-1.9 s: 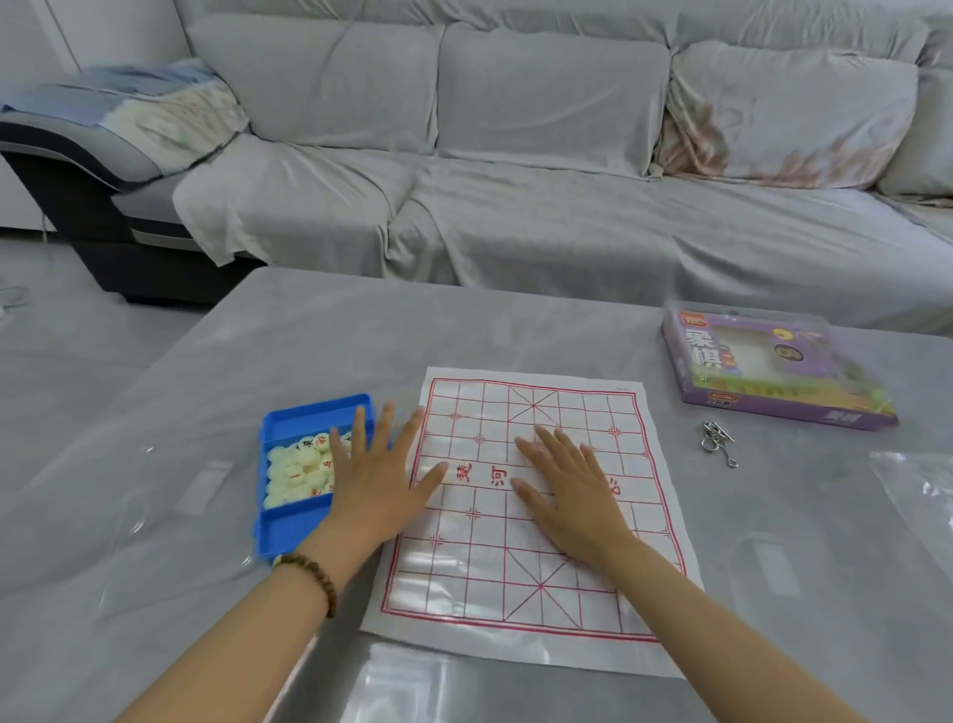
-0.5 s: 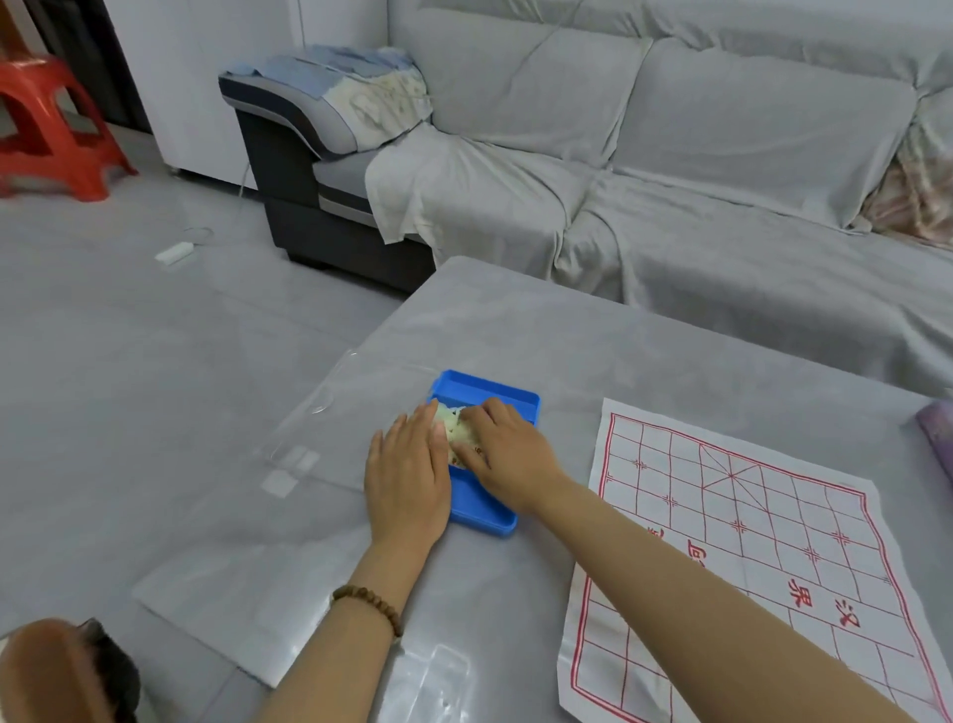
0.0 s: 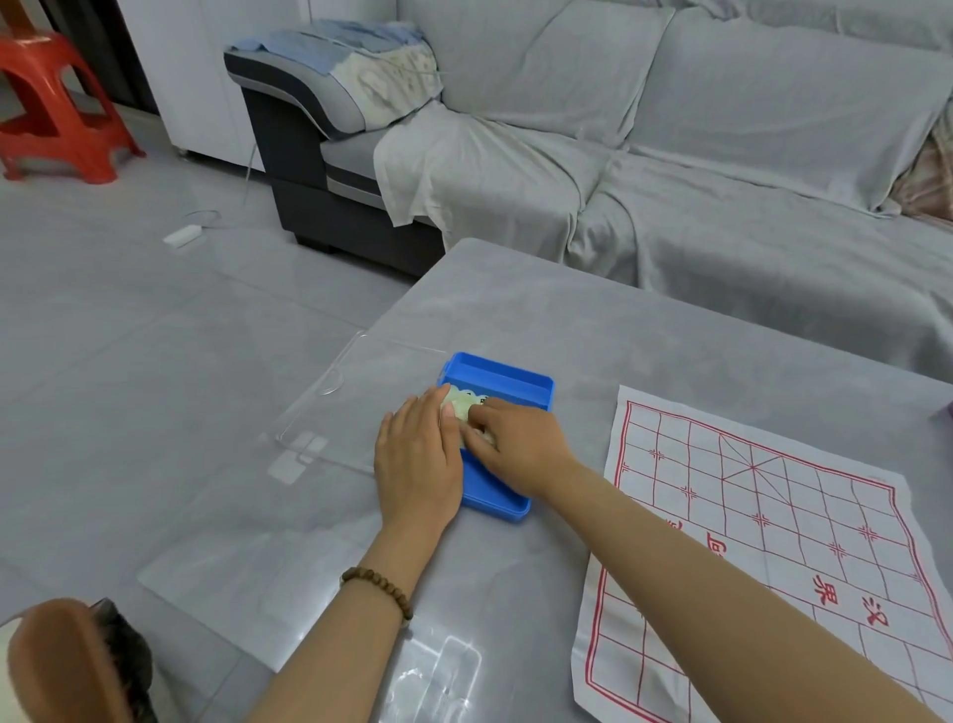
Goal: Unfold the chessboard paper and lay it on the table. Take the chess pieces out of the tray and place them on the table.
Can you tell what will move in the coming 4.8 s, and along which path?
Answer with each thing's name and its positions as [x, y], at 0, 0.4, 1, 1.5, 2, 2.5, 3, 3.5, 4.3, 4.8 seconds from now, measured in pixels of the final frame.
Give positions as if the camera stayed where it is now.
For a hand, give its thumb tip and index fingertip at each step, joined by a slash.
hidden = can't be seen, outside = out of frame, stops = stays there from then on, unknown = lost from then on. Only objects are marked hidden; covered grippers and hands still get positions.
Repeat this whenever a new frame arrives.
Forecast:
left hand: [444, 403]/[446, 392] [445, 399]/[443, 381] [418, 510]/[444, 494] [528, 599]/[543, 528] [511, 586]/[516, 516] [512, 546]/[492, 467] [491, 512]/[457, 426] [469, 480]/[439, 412] [441, 447]/[407, 401] [406, 445]/[403, 410]
right hand: [460, 419]/[486, 437] [466, 390]/[485, 417] [440, 573]/[472, 544] [595, 517]/[581, 501] [590, 524]/[576, 513] [577, 462]/[567, 442] [561, 453]/[548, 417] [504, 422]/[483, 408] [444, 412]/[472, 432] [463, 380]/[486, 417]

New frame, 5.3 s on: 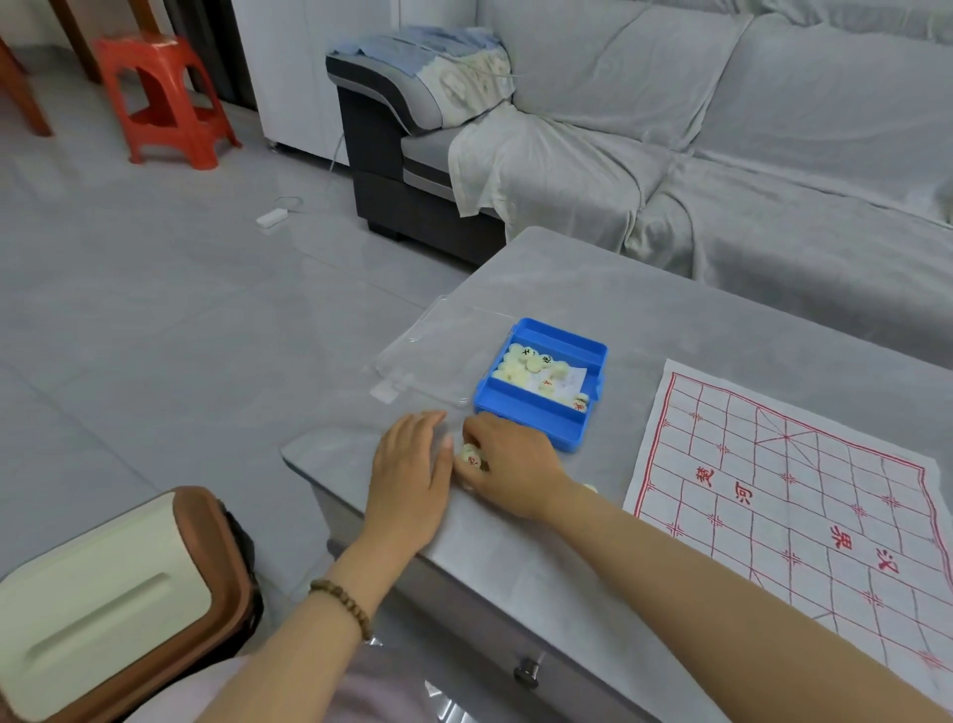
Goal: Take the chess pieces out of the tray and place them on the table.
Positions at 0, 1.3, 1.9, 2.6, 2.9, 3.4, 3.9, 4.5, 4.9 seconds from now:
left hand: [443, 434]/[439, 408] [522, 480]/[519, 416] [497, 403]/[472, 348] [502, 401]/[473, 350] [505, 400]/[475, 349] [520, 370]/[483, 330] [494, 352]/[483, 338] [531, 390]/[546, 379] [558, 415]/[574, 425]
right hand: [445, 446]/[474, 448] [564, 424]/[541, 399] [497, 357]/[510, 358] [511, 358]/[526, 383] [524, 322]/[541, 351] [537, 398]/[556, 428] [548, 441]/[536, 404] [588, 483]/[568, 439] [591, 470]/[573, 433]

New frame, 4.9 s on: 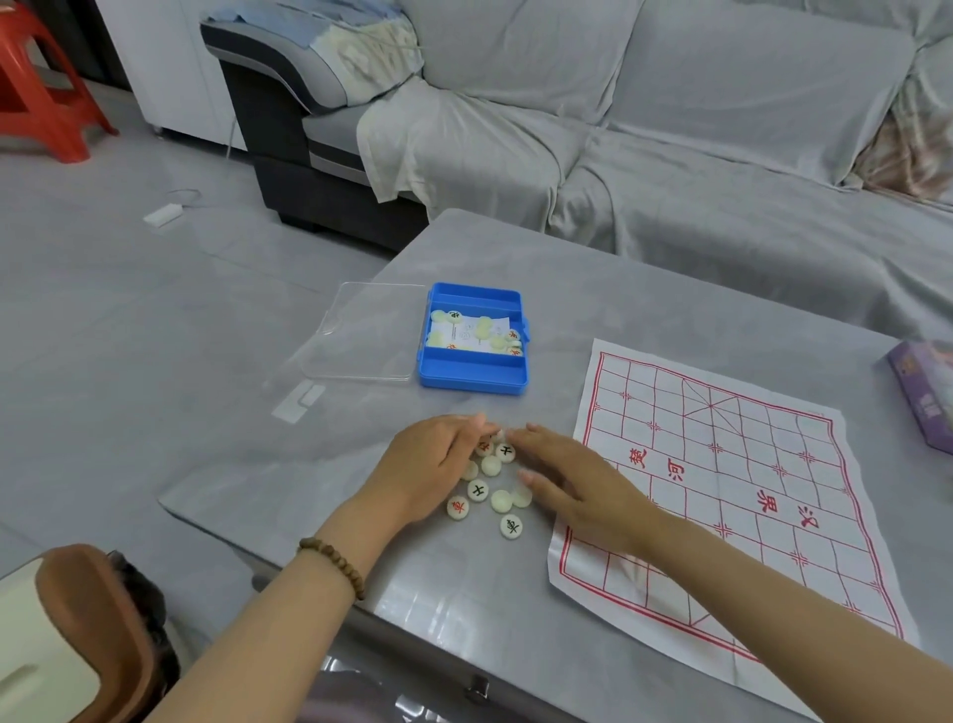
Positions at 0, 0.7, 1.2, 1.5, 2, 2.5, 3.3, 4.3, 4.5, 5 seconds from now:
left hand: [481, 415]/[501, 422] [407, 368]/[399, 337] [408, 368]/[398, 341] [407, 367]/[398, 339] [412, 364]/[403, 340] [448, 380]/[447, 355] [442, 387]/[446, 359] [420, 383]/[422, 352] stops
right hand: [520, 470]/[500, 431] [427, 328]/[443, 331] [416, 331]/[436, 343] [422, 325]/[452, 355] [458, 304]/[496, 344] [503, 416]/[506, 405] [508, 465]/[499, 413] [490, 356]/[488, 340] [490, 356]/[491, 351] [496, 317]/[499, 313]

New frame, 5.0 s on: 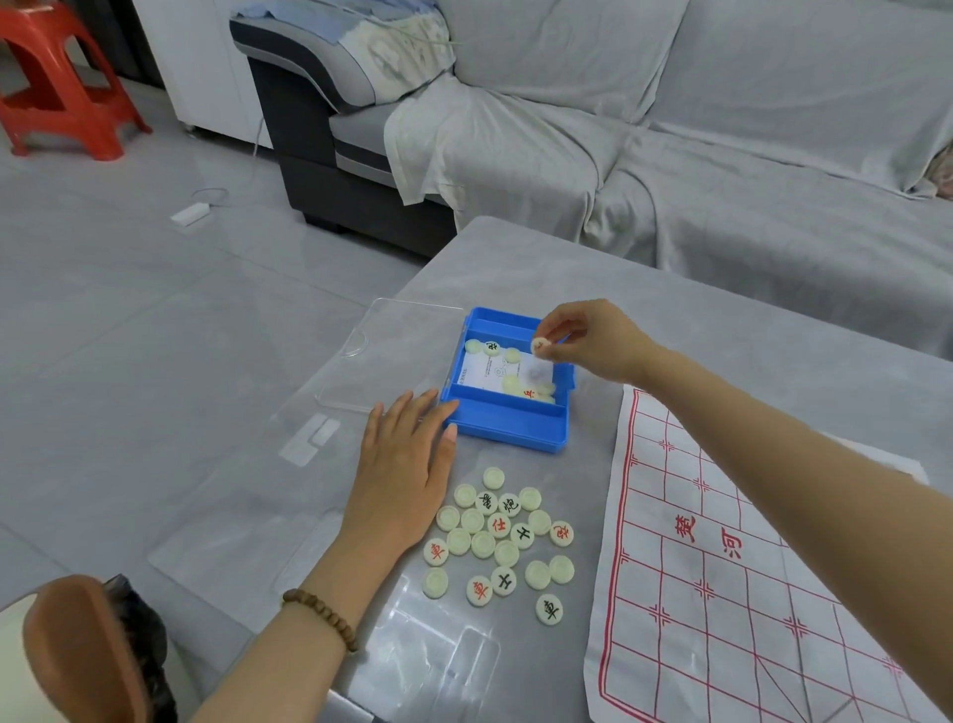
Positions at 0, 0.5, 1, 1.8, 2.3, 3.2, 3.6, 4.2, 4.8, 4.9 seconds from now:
right hand: [534, 349]/[538, 344] [564, 494]/[560, 489] [549, 464]/[540, 456] [534, 393]/[520, 375] [522, 392]/[519, 379] [505, 349]/[505, 336] [542, 483]/[540, 458] [503, 353]/[490, 336] [515, 390]/[481, 374] [513, 391]/[479, 374]

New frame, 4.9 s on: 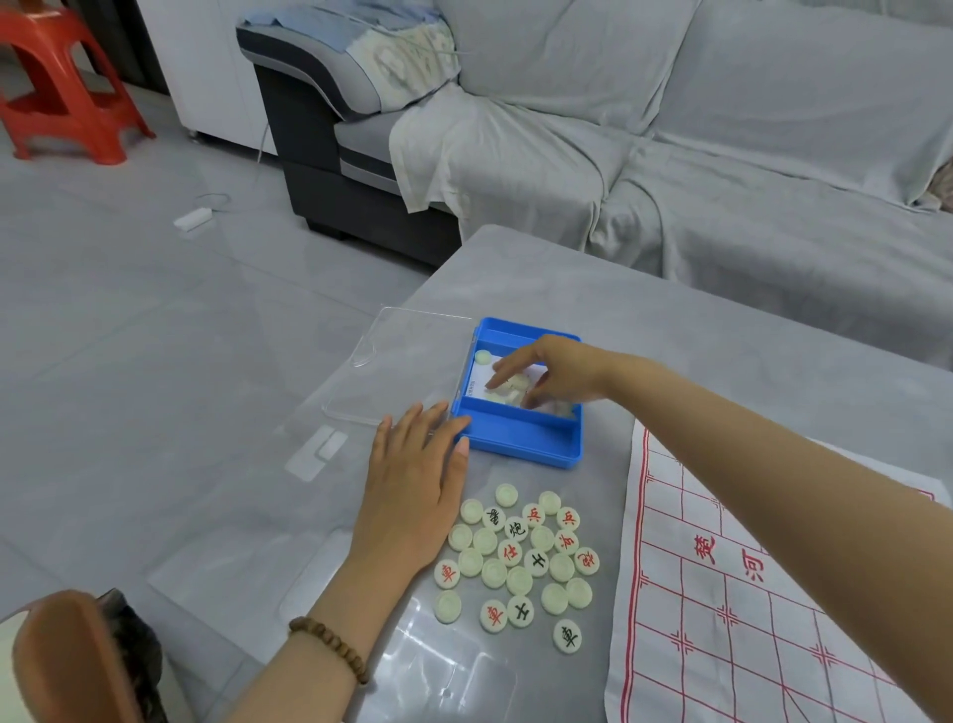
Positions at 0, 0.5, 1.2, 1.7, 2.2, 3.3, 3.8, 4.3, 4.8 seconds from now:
left hand: [460, 440]/[466, 406] [466, 439]/[466, 407] [434, 412]/[447, 394] [441, 462]/[446, 454] [450, 482]/[456, 476] [504, 432]/[505, 412] [496, 391]/[501, 384] [494, 350]/[490, 356] [502, 366]/[508, 341]
right hand: [523, 403]/[488, 385] [502, 388]/[494, 377] [474, 408]/[480, 401] [482, 454]/[465, 448] [537, 390]/[528, 373] [569, 433]/[567, 414] [601, 396]/[559, 395] [560, 367]/[533, 357] [527, 382]/[521, 373]

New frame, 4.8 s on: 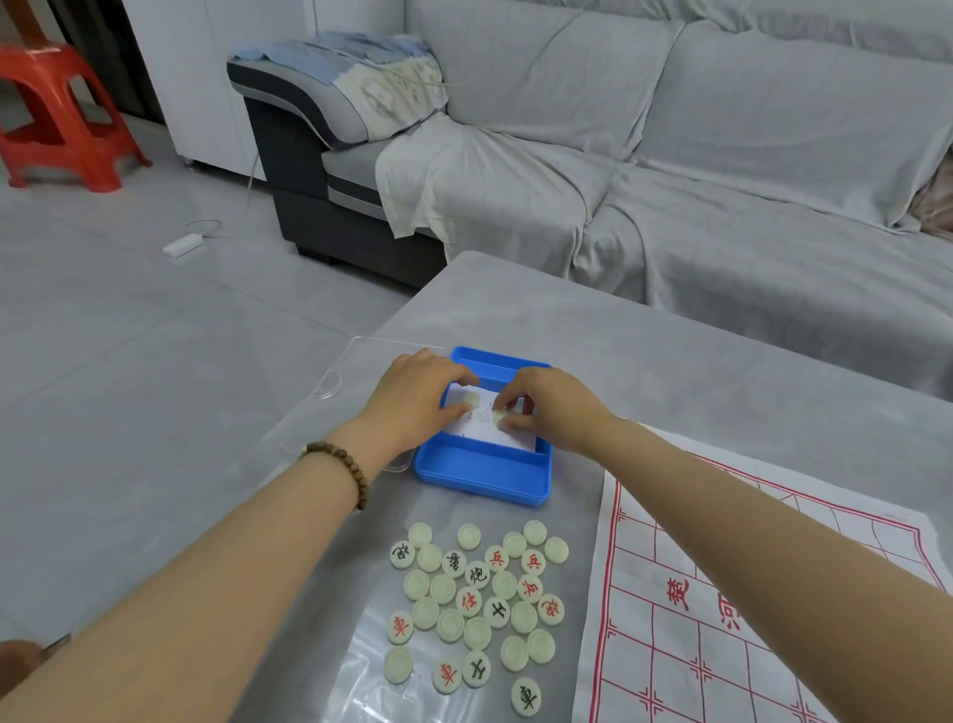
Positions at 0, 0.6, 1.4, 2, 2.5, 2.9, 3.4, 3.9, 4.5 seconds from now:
blue plastic tray with clear lid: [488, 422] [488, 422] [488, 422] [488, 422] [488, 422] [488, 422] [489, 420] [499, 416] outside
small white paper slip: [487, 419] [487, 419] [487, 419] [482, 413] [486, 415] [517, 397] [527, 390] [583, 378] outside
left hand: [471, 398]/[479, 372] [401, 447]/[402, 435] [381, 467]/[390, 444] [464, 416]/[445, 372] [462, 416]/[453, 387] [447, 403]/[431, 360] [328, 420]/[302, 385] [409, 375]/[416, 361] outside/[952, 459]
right hand: [497, 415]/[493, 404] [441, 453]/[437, 436] [489, 422]/[492, 403] [490, 406]/[529, 398] [508, 407]/[541, 414] [532, 398]/[535, 398] [539, 401]/[540, 406] [583, 392]/[575, 394] outside

